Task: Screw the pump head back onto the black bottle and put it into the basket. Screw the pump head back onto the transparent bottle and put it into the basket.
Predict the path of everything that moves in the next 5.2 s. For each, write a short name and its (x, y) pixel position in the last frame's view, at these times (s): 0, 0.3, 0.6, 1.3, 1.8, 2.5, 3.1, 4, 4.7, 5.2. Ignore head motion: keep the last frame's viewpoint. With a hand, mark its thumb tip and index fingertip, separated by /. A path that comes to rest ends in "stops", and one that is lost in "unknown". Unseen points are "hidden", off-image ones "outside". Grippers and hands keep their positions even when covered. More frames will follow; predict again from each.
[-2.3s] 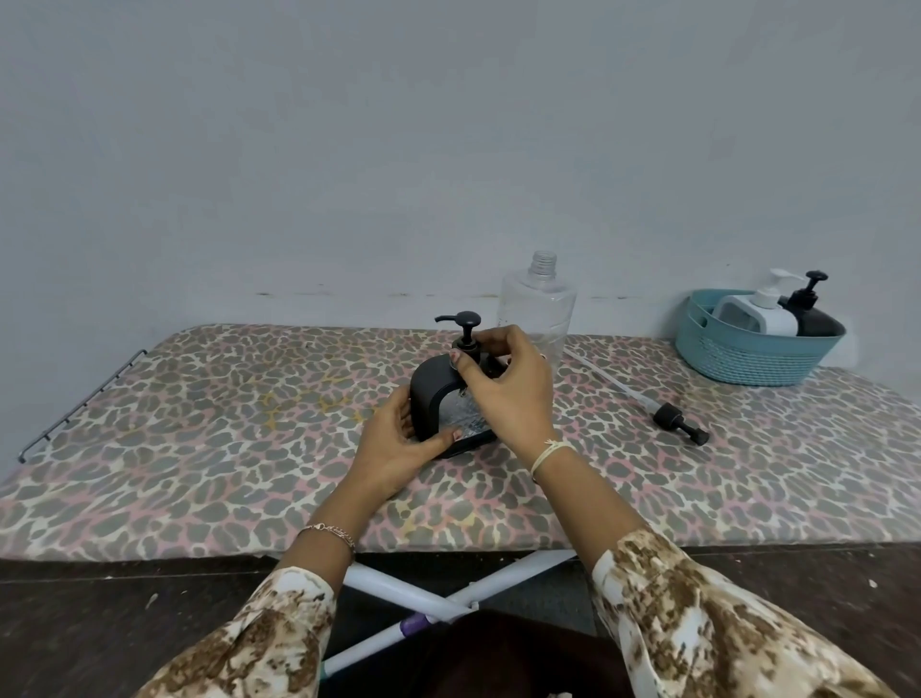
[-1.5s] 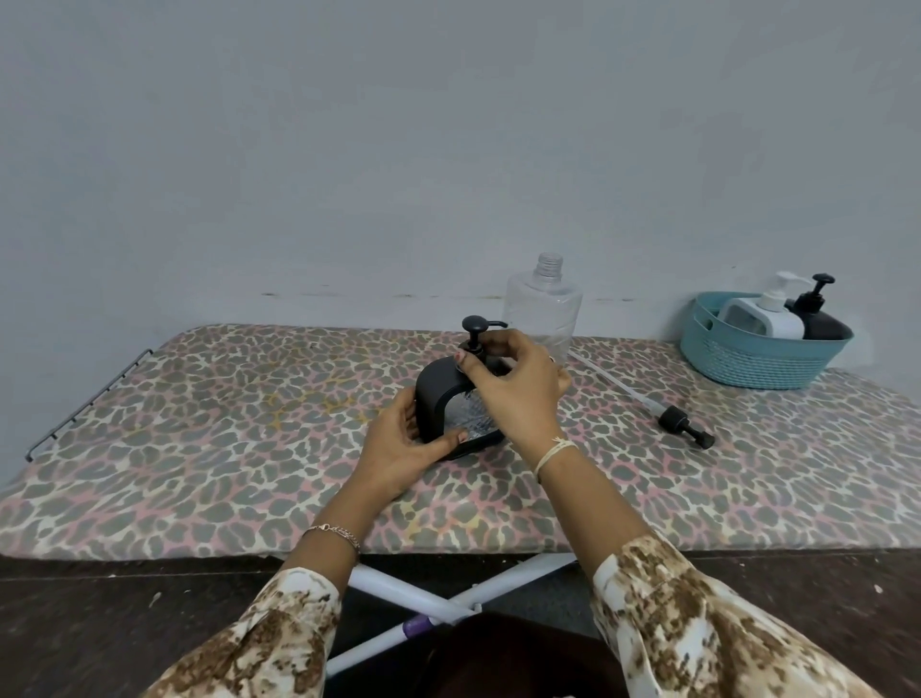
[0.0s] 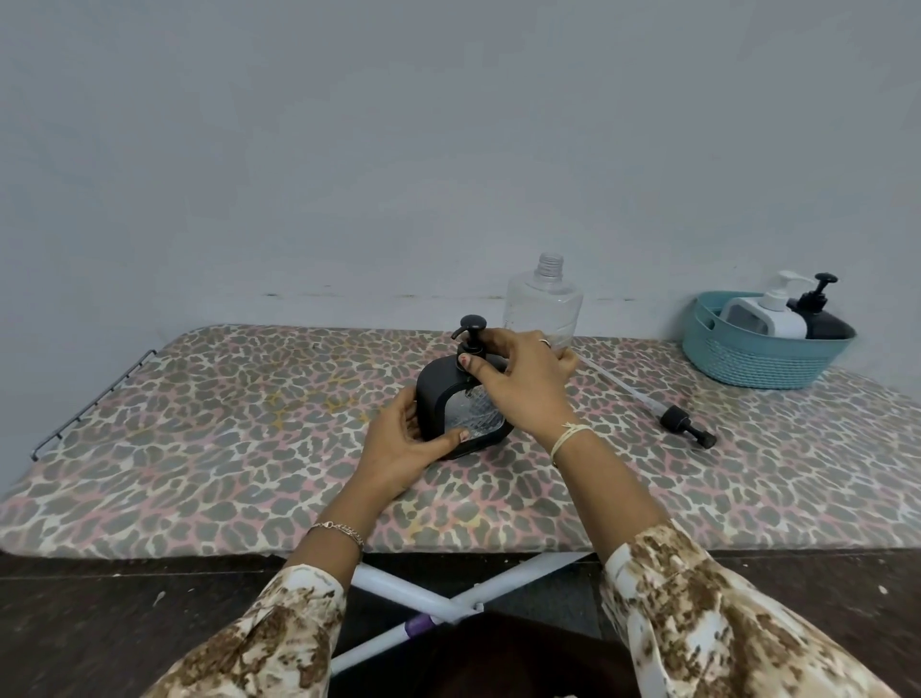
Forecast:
black square bottle with clear window: (460, 406) (460, 405) (464, 405) (623, 397) (748, 293) (749, 292) (737, 318) (747, 317) stops
small black pump head: (472, 334) (472, 333) (472, 333) (637, 312) (783, 217) (772, 241) (756, 284) stops
black pump head with long tube: (678, 422) (678, 422) (678, 422) (678, 422) (678, 422) (678, 422) (678, 422) (685, 425) (761, 296) (832, 85)
left hand: (466, 434)/(437, 388) (467, 434)/(436, 389) (468, 436)/(434, 388) (608, 422)/(572, 369) (691, 364)/(656, 326) (674, 366)/(658, 337) (667, 368)/(656, 339) (675, 423)/(699, 408) (727, 329)/(721, 278) (573, 305)/(509, 250)
right hand: (468, 345)/(472, 329) (461, 341)/(473, 327) (455, 354)/(467, 334) (632, 359)/(624, 337) (755, 243)/(772, 241) (750, 259)/(778, 263) (739, 304)/(762, 316) (714, 401)/(712, 396) (743, 296)/(750, 292) (813, 68)/(829, 83)

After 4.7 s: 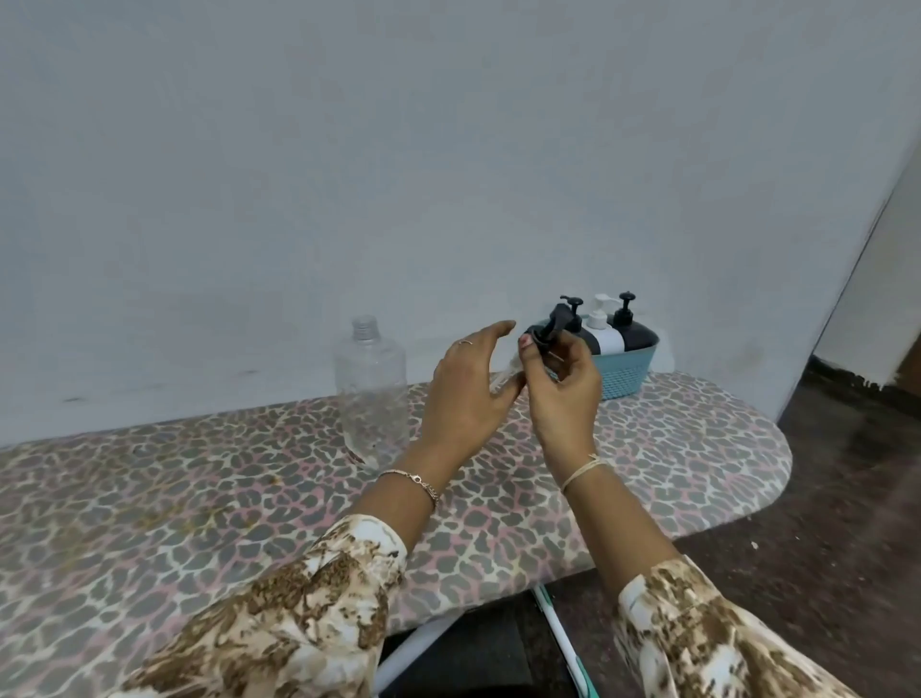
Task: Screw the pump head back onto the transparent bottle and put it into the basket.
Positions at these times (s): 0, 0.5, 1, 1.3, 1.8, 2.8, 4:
black pump head with long tube: (544, 334) (514, 166) (434, 148) (388, 206) (367, 276) (364, 316) (365, 317)
left hand: (524, 367)/(512, 321) (385, 367)/(313, 322) (399, 363)/(336, 317) (403, 372)/(347, 329) (405, 382)/(349, 330) stops
right hand: (528, 337)/(539, 330) (495, 153)/(520, 161) (410, 135)/(437, 147) (368, 204)/(384, 205) (362, 278)/(361, 266) (365, 322)/(357, 308) (390, 299)/(378, 305)

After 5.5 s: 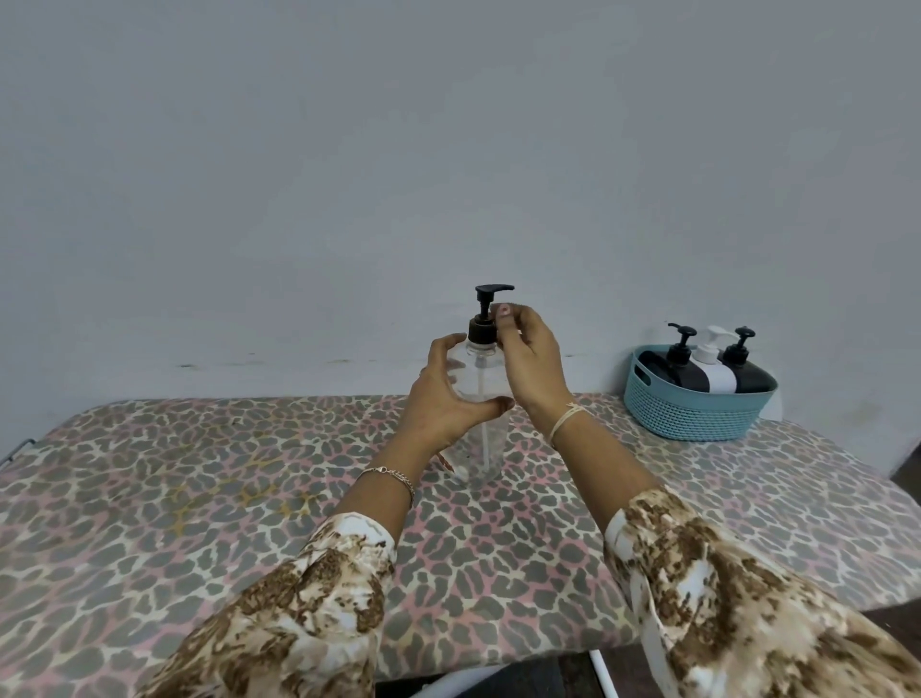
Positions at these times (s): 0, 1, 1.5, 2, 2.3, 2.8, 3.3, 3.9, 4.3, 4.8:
transparent plastic bottle: (479, 406) (479, 406) (479, 388) (479, 372) (479, 363) (471, 356) (477, 356) (562, 331) (620, 340) (625, 345)
black pump head with long tube: (484, 327) (484, 327) (482, 322) (481, 329) (483, 326) (480, 331) (487, 335) (590, 293) (642, 301) (635, 310)
left hand: (510, 401)/(464, 336) (514, 401)/(464, 334) (518, 389)/(466, 331) (514, 369)/(459, 328) (516, 369)/(461, 331) (508, 361)/(457, 332) (494, 383)/(467, 331) (548, 376)/(532, 335) (564, 385)/(543, 366) (553, 398)/(533, 382)
right hand: (501, 306)/(490, 309) (467, 326)/(487, 314) (471, 331)/(487, 316) (485, 336)/(479, 319) (482, 333)/(475, 328) (478, 334)/(487, 330) (455, 357)/(479, 338) (550, 314)/(581, 301) (607, 312)/(640, 309) (610, 322)/(638, 312)

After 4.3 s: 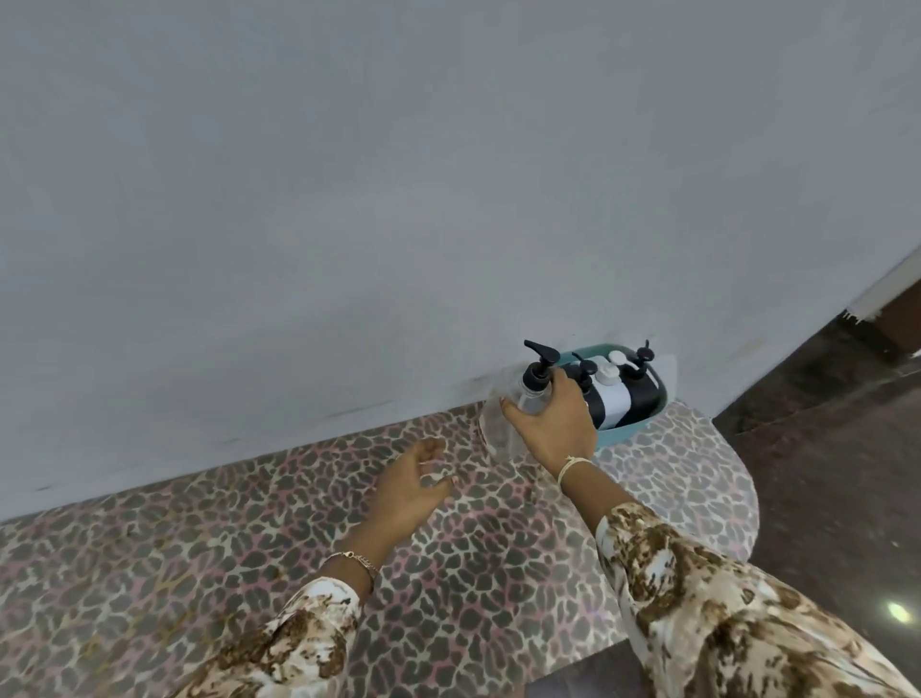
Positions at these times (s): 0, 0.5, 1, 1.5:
left hand: (458, 480)/(440, 441) (452, 473)/(435, 440) (458, 461)/(439, 431) (443, 467)/(423, 435)
right hand: (500, 395)/(538, 372) (507, 386)/(539, 358) (503, 388)/(541, 355) (505, 401)/(561, 364)

